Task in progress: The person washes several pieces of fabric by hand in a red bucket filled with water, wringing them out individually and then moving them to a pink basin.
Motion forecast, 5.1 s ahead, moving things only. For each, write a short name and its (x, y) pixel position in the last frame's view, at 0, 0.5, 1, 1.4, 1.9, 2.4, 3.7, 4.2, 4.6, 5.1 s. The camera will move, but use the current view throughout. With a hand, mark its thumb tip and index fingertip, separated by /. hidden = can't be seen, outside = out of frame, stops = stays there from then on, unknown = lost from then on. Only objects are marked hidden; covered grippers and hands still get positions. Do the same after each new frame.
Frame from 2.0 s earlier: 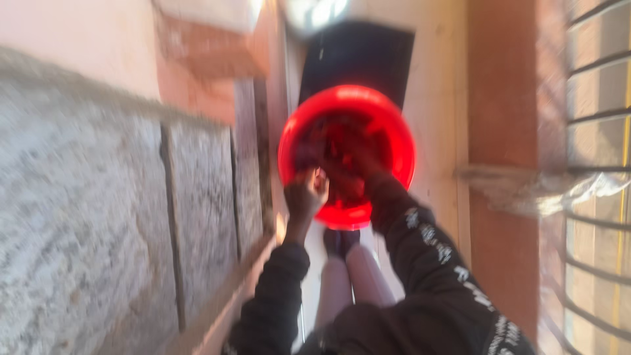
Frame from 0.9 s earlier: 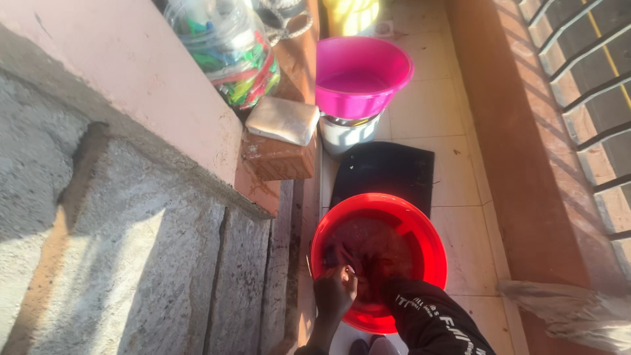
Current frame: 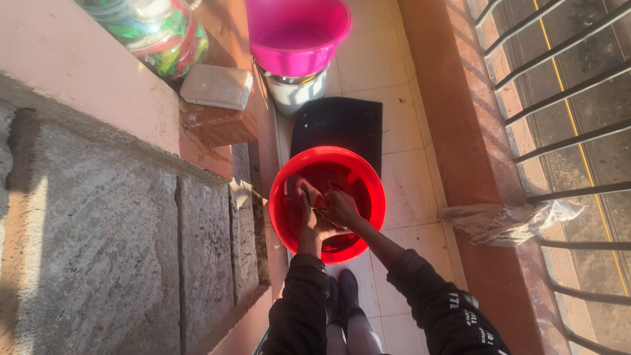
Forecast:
patterned mat with dark grey backing: (315, 200) (326, 185) (326, 183) (322, 186) (309, 189) (312, 176) (321, 167) (321, 178) (321, 184) (323, 196)
left hand: (304, 185)/(324, 183) (323, 203)/(325, 195) (339, 204)/(324, 187) (319, 188)/(317, 196) (280, 208)/(292, 195) (304, 181)/(304, 178) (238, 173)/(252, 172) (278, 187)/(283, 186) (285, 184)/(284, 177) (322, 178)/(311, 175)
right hand: (317, 212)/(325, 206) (315, 208)/(330, 216) (342, 192)/(360, 182) (325, 184)/(321, 179) (303, 240)/(295, 229) (313, 190)/(319, 171) (406, 159)/(394, 152) (370, 165)/(362, 161) (338, 203)/(338, 182) (319, 206)/(348, 179)

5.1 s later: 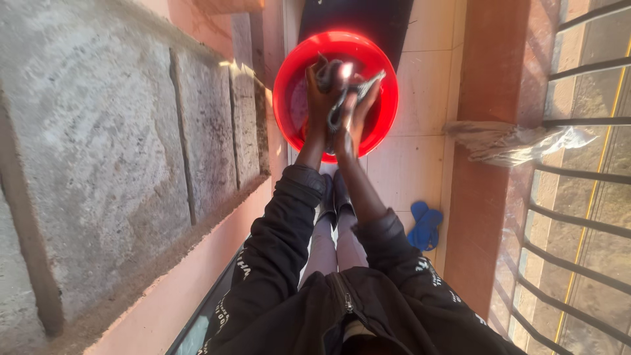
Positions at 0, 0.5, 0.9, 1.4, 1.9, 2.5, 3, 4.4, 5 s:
patterned mat with dark grey backing: (340, 91) (320, 82) (330, 95) (327, 73) (324, 94) (325, 81) (323, 100) (329, 41) (324, 78)
left hand: (342, 69)/(330, 64) (312, 61)/(324, 74) (313, 54)/(323, 57) (283, 52)/(324, 38) (295, 79)/(333, 76) (326, 83)/(319, 71) (345, 97)/(336, 82) (335, 75)/(331, 81) (297, 79)/(316, 69)
right hand: (336, 100)/(372, 75) (305, 94)/(320, 93) (327, 47)/(331, 54) (314, 77)/(326, 53) (299, 114)/(310, 100) (363, 84)/(348, 87) (355, 61)/(348, 46) (381, 69)/(371, 56) (349, 77)/(348, 77)

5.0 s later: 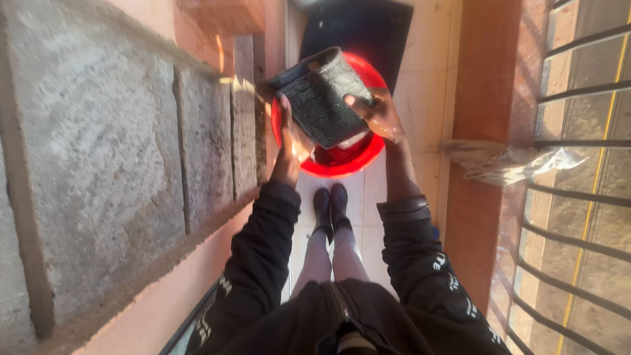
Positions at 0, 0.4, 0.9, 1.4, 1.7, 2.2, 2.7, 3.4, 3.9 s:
patterned mat with dark grey backing: (323, 99) (319, 98) (340, 93) (329, 98) (324, 110) (334, 108) (318, 82) (314, 107) (333, 92)
left hand: (298, 99)/(315, 90) (284, 90)/(290, 81) (308, 81)/(313, 76) (309, 72)/(314, 63) (310, 58)/(317, 84) (311, 77)/(319, 85) (280, 61)/(301, 56) (275, 71)/(315, 79) (219, 55)/(248, 54)
right hand: (347, 99)/(346, 98) (311, 115)/(347, 69) (384, 78)/(392, 65) (319, 98)/(339, 91) (312, 112)/(326, 118) (349, 58)/(352, 63) (317, 105)/(349, 60) (330, 102)/(350, 62) (411, 89)/(397, 75)

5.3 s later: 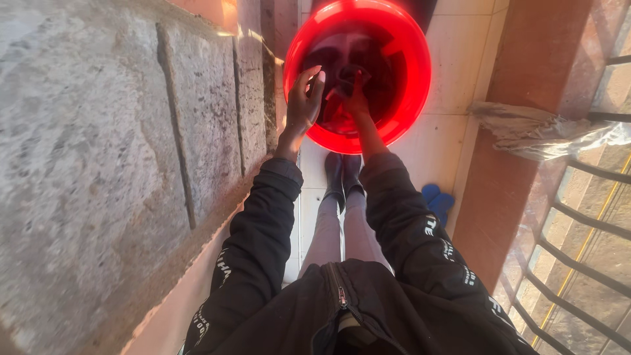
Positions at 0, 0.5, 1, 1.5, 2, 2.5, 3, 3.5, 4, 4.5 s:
patterned mat with dark grey backing: (340, 87) (345, 75) (352, 70) (334, 74) (341, 75) (348, 79) (358, 74) (340, 64) (355, 78) (324, 85)
left hand: (321, 77)/(319, 69) (323, 75)/(320, 62) (333, 63)/(321, 57) (311, 72)/(335, 92) (332, 91)/(330, 87) (331, 59)/(327, 58) (320, 89)/(328, 85) (328, 86)/(326, 81) (334, 85)/(330, 87) (286, 46)/(301, 30)
right hand: (334, 79)/(359, 45) (328, 89)/(328, 73) (325, 90)/(328, 76) (327, 56)/(338, 44) (354, 85)/(369, 87) (358, 67)/(365, 57) (333, 124)/(332, 114) (348, 122)/(358, 101) (376, 68)/(375, 57) (368, 131)/(346, 120)

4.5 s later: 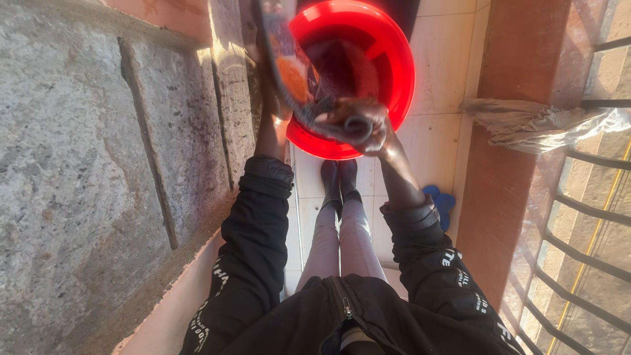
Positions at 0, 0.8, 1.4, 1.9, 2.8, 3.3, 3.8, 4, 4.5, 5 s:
patterned mat with dark grey backing: (304, 84) (322, 98) (316, 68) (326, 72) (319, 79) (320, 93) (316, 97) (330, 106) (322, 85) (334, 88)
left hand: (263, 49)/(280, 33) (331, 80)/(327, 62) (318, 63)/(311, 47) (337, 75)/(327, 63) (299, 82)/(301, 81) (299, 89)/(303, 90) (300, 93)/(302, 95) (310, 89)/(314, 92) (293, 87)/(334, 89) (307, 73)/(322, 59)
right hand: (349, 126)/(328, 117) (316, 68)/(320, 59) (310, 90)/(313, 37) (316, 81)/(339, 33) (312, 100)/(302, 87) (321, 114)/(311, 103) (317, 102)/(309, 89) (322, 109)/(315, 97) (320, 106)/(314, 84) (335, 144)/(352, 130)

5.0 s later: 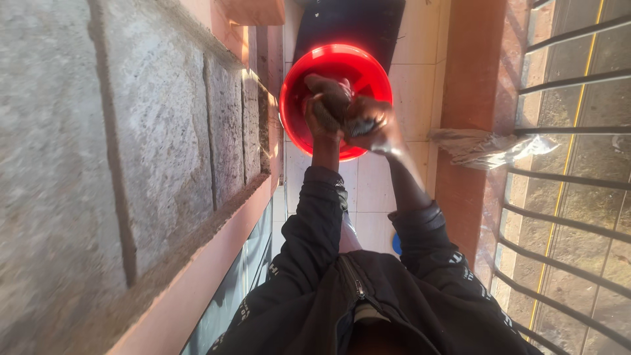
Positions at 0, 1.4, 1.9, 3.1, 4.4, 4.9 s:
patterned mat with dark grey backing: (337, 103) (355, 72) (365, 79) (366, 116) (352, 76) (386, 111)
left hand: (313, 94)/(325, 85) (338, 71)/(367, 91) (383, 102)/(378, 35) (376, 110)/(382, 79) (365, 39)/(336, 13) (401, 86)/(404, 40)
right hand: (341, 135)/(353, 127) (358, 77)/(351, 40) (386, 35)/(370, 10) (372, 111)/(313, 44) (339, 62)/outside (418, 90)/(332, 47)

